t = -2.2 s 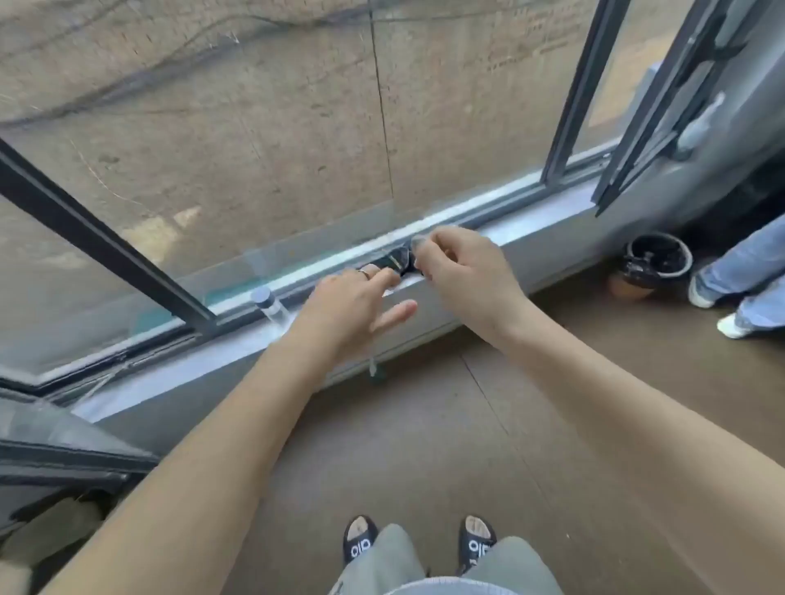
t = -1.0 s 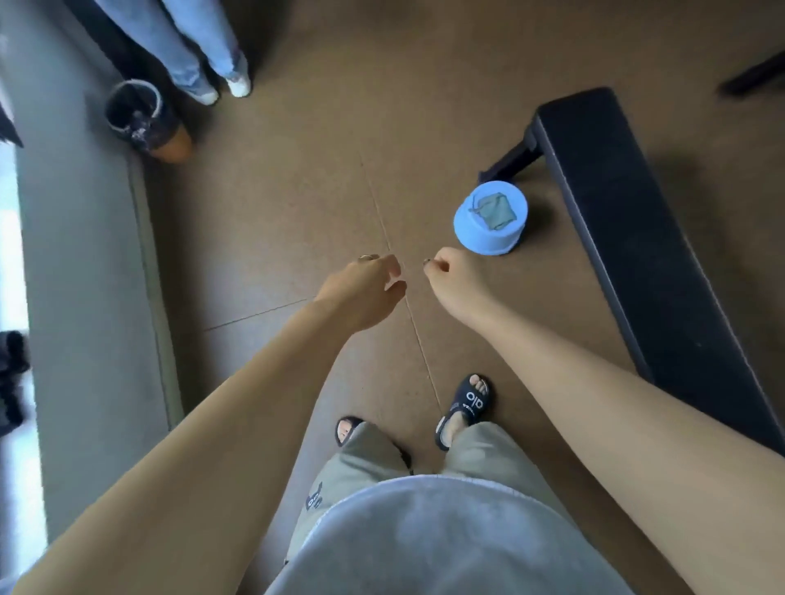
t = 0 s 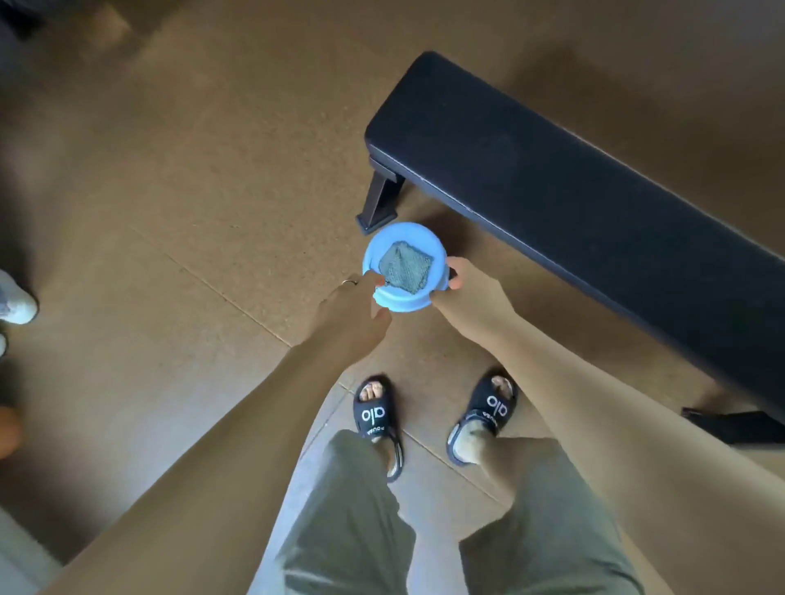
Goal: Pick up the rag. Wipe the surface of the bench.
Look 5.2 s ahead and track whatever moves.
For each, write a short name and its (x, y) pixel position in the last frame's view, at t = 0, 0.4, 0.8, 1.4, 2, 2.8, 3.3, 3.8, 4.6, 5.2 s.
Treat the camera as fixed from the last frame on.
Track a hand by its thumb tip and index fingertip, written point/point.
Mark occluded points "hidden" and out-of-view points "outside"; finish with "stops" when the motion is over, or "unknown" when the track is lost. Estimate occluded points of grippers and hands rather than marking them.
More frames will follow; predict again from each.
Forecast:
teal mesh cleaning rag: (405, 266) (405, 266) (407, 272) (499, 152) (484, 150) (486, 153) (481, 172) (483, 140) (481, 179) (519, 172)
left hand: (384, 308)/(382, 281) (402, 252)/(397, 230) (417, 185)/(411, 173) (446, 141)/(446, 137) (443, 145)/(447, 144) (436, 148)/(445, 144) (432, 149)/(444, 145) (432, 149)/(442, 146) (439, 142)/(442, 142) (441, 142)/(442, 141)
right hand: (438, 289)/(443, 263) (415, 273)/(428, 254) (421, 271)/(417, 269) (485, 172)/(490, 160) (474, 148)/(489, 124) (479, 154)/(488, 127) (475, 180)/(475, 156) (474, 147)/(478, 120) (478, 186)/(476, 161) (513, 178)/(515, 154)

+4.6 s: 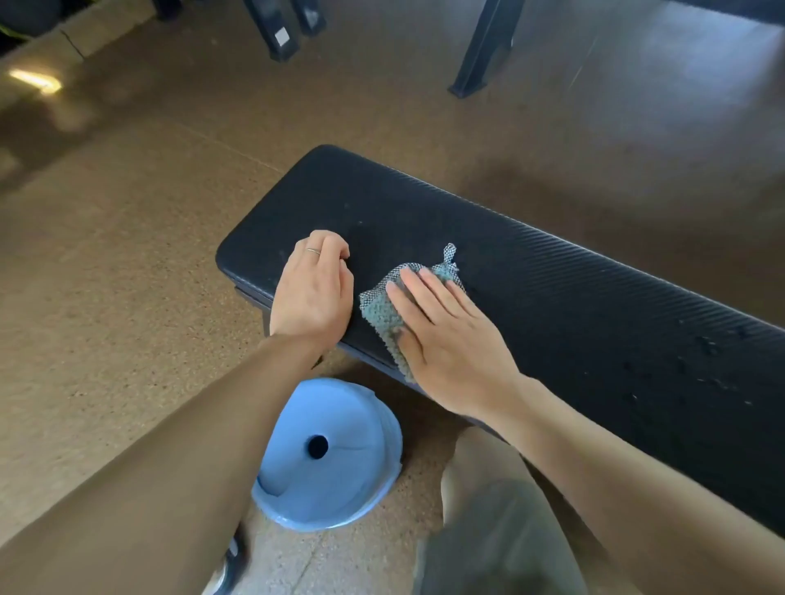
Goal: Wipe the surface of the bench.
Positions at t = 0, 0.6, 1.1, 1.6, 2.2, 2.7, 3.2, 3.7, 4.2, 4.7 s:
teal mesh cleaning rag: (411, 314) (475, 299) (448, 345) (426, 316) (325, 285) (247, 248) (283, 278) (297, 291) (294, 189) (295, 263)
left hand: (334, 260)/(342, 260) (336, 259)/(341, 258) (334, 263)/(341, 259) (259, 233)/(248, 216) (219, 239)/(249, 232) (197, 245)/(246, 243) (210, 258)/(252, 242) (205, 252)/(251, 243) (222, 235)/(234, 253) (220, 245)/(233, 253)
right hand: (405, 327)/(400, 285) (465, 310)/(464, 270) (438, 365)/(438, 314) (404, 336)/(409, 293) (315, 307)/(309, 264) (231, 275)/(216, 230) (283, 302)/(262, 257) (301, 319)/(281, 276) (281, 187)/(276, 164) (288, 277)/(285, 241)

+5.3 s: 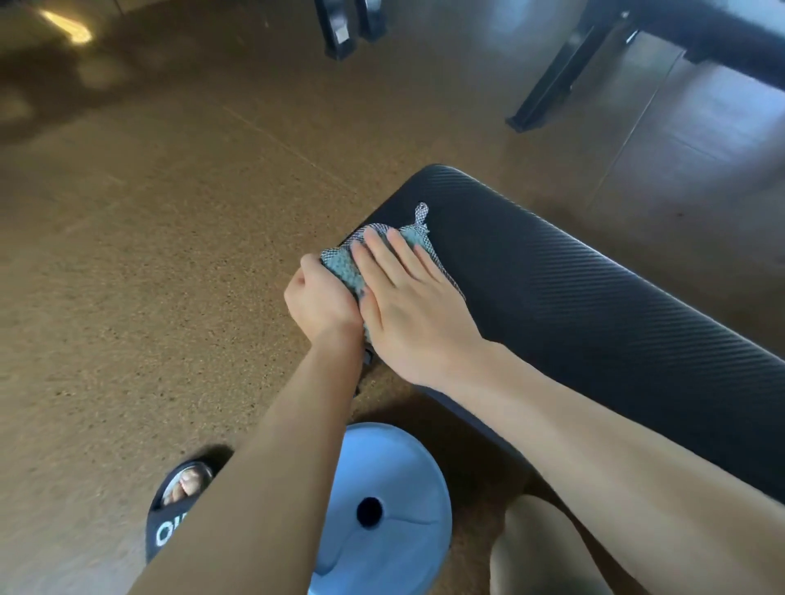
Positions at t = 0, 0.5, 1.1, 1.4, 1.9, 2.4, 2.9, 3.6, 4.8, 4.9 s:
teal mesh cleaning rag: (386, 272) (495, 214) (497, 221) (383, 234) (510, 216) (519, 233) (401, 326) (363, 311) (575, 247) (588, 256)
left hand: (314, 264)/(344, 267) (318, 264)/(340, 271) (319, 268)/(353, 270) (316, 267)/(335, 276) (321, 267)/(337, 275) (320, 266)/(339, 283) (299, 254)/(350, 263) (263, 267)/(318, 272) (313, 278)/(330, 288) (312, 279)/(328, 289)
right hand: (367, 287)/(361, 244) (494, 205)/(490, 177) (469, 213)/(493, 185) (364, 240)/(359, 204) (513, 206)/(511, 201) (500, 230)/(523, 202) (410, 371)/(390, 307) (388, 340)/(337, 304) (588, 236)/(588, 257) (615, 252)/(610, 264)

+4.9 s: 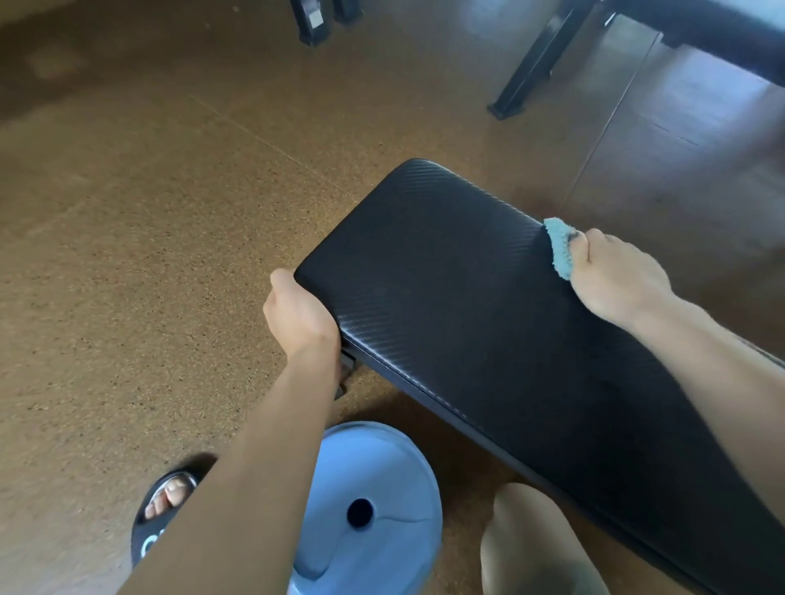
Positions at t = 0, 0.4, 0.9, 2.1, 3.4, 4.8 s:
teal mesh cleaning rag: (570, 249) (522, 222) (462, 333) (581, 412) (636, 357) (690, 334)
left hand: (290, 284)/(307, 293) (292, 283)/(310, 295) (288, 282)/(313, 289) (628, 466)/(596, 408) (680, 402)/(689, 355) (733, 366)/(731, 320)
right hand: (597, 245)/(592, 257) (479, 197)/(498, 200) (424, 378)/(425, 316) (707, 465)/(689, 403) (747, 473)/(731, 430) outside

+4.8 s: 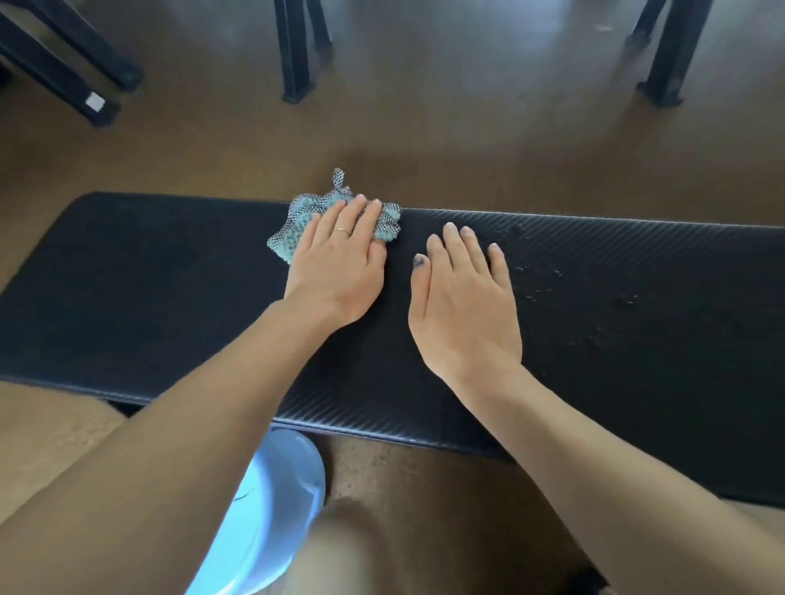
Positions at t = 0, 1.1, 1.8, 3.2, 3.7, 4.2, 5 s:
teal mesh cleaning rag: (332, 227) (401, 287) (433, 245) (475, 221) (501, 354) (498, 351) (465, 309)
left hand: (373, 235)/(372, 196) (447, 324)/(453, 267) (475, 279)/(478, 230) (504, 233)/(523, 206) (522, 421)/(546, 390) (531, 355)/(514, 339) (500, 296)/(475, 291)
right hand: (425, 260)/(439, 232) (514, 265)/(522, 231) (534, 253)/(521, 241) (619, 275)/(619, 252) (608, 276)/(609, 255) (607, 276)/(607, 254) (610, 269)/(605, 250)

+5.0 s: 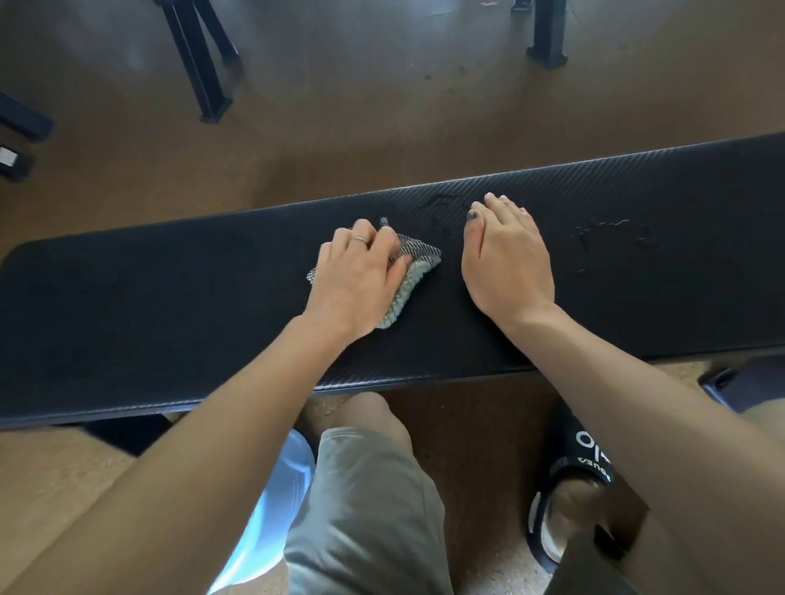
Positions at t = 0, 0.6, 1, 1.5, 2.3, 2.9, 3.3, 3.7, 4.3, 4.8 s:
teal mesh cleaning rag: (380, 272) (401, 355) (461, 346) (449, 339) (471, 337) (533, 298) (551, 344) (489, 217) (420, 222) (509, 239)
left hand: (404, 255)/(387, 256) (445, 376)/(410, 355) (492, 372)/(478, 346) (492, 365)/(469, 339) (510, 371)/(494, 347) (581, 268)/(533, 273) (591, 330)/(550, 338) (519, 182)/(492, 201) (445, 189)/(418, 205) (543, 207)/(506, 225)
right hand: (478, 215)/(482, 201) (477, 218)/(480, 203) (497, 223)/(494, 203) (559, 259)/(564, 225) (552, 263)/(561, 223) (607, 240)/(595, 228) (617, 245)/(596, 232) (621, 239)/(597, 223) (579, 217)/(564, 210) (593, 186)/(585, 173)

